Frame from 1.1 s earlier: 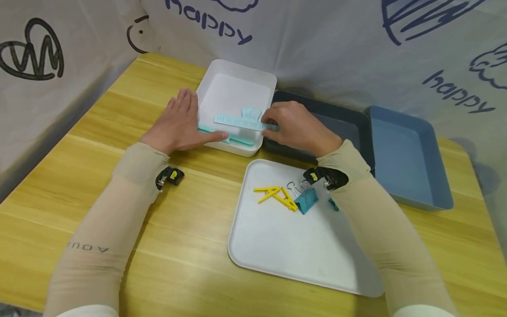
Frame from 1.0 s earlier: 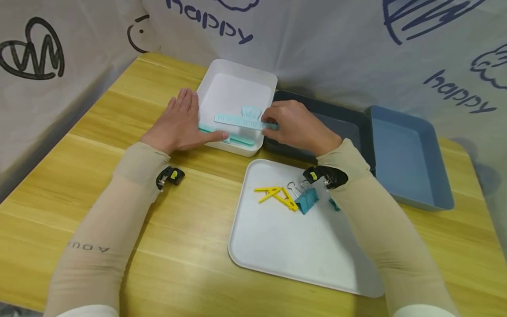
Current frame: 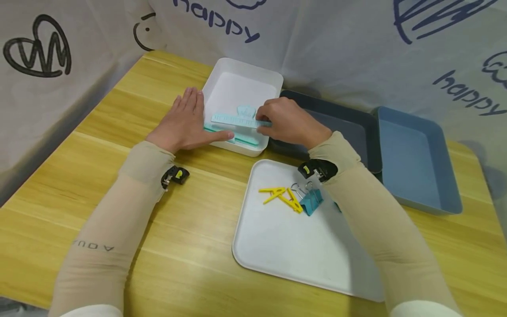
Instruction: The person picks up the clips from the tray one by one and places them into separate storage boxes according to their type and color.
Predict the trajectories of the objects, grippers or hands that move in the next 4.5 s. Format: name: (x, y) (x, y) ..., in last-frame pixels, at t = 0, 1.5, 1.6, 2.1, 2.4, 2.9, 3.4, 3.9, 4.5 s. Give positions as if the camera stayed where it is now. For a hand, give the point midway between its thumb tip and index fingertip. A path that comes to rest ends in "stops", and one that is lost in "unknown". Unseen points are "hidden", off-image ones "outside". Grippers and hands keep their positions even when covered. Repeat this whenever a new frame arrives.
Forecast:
light turquoise bag clip: (242, 121) (232, 123) (233, 123) (232, 124) (232, 124) stops
right hand: (255, 128) (242, 130) (242, 130) (242, 131) (242, 131) (243, 132) (243, 132) (248, 125) (256, 123)

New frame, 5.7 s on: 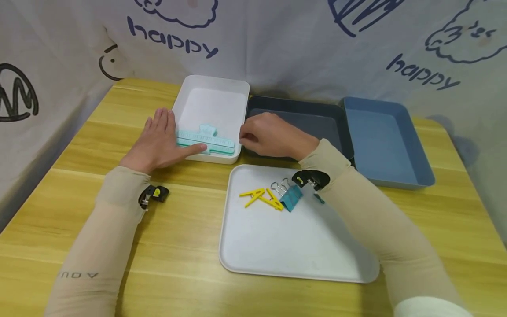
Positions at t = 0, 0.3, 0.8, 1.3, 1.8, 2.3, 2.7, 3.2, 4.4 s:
right hand: (240, 143) (244, 145) (253, 151) (265, 155) (274, 158) (281, 162) (285, 165) (289, 166) (303, 172)

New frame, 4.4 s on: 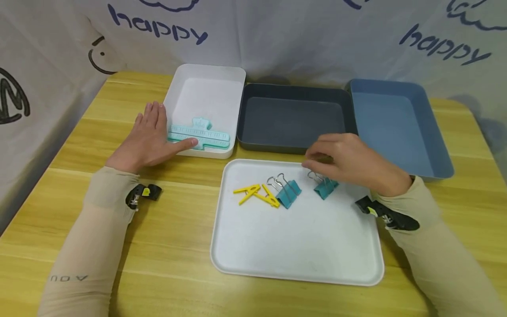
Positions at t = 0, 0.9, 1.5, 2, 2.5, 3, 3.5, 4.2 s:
right hand: (301, 166) (312, 171) (313, 176) (312, 179) (315, 182) (316, 185) (315, 185) (312, 185)

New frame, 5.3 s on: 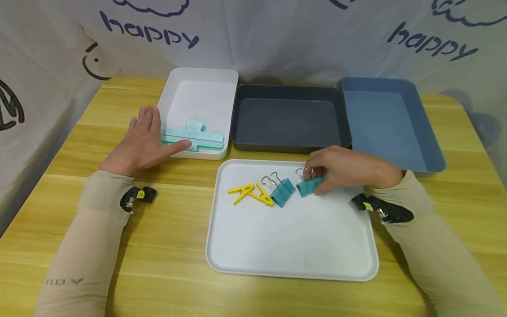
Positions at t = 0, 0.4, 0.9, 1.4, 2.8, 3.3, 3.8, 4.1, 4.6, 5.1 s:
teal binder clip: (309, 187) (308, 187) (307, 187) (304, 183) (301, 180) (301, 175) (299, 171) (300, 168) (299, 156) (295, 149)
right hand: (306, 186) (304, 186) (303, 188) (301, 185) (298, 182) (298, 177) (298, 173) (299, 170) (297, 159) (293, 150)

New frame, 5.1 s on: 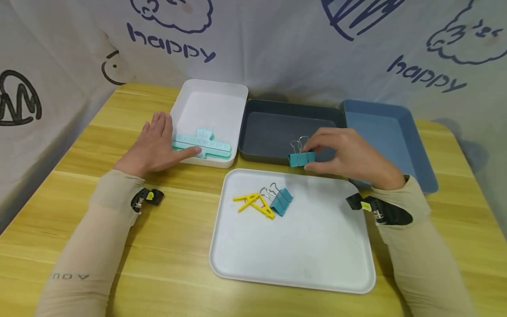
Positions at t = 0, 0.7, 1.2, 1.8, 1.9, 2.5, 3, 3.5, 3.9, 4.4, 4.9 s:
teal binder clip: (302, 159) (298, 147) (299, 143) (299, 142) (298, 142) (297, 142) (297, 144) (297, 145) (298, 146) stops
right hand: (300, 161) (298, 150) (297, 147) (297, 145) (296, 146) (296, 146) (295, 146) (296, 147) (295, 148) stops

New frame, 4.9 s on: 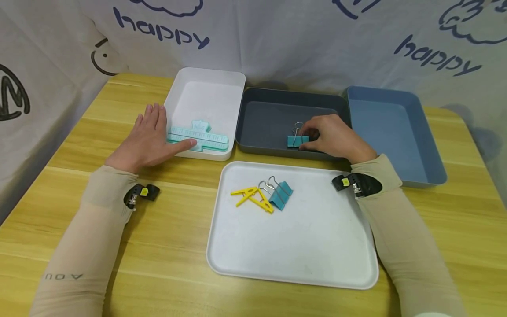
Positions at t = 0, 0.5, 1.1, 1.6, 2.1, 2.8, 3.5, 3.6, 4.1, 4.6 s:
right hand: (296, 144) (297, 144) (297, 145) (296, 145) (295, 145) (297, 141) (292, 144) (291, 145) (284, 152) (278, 161)

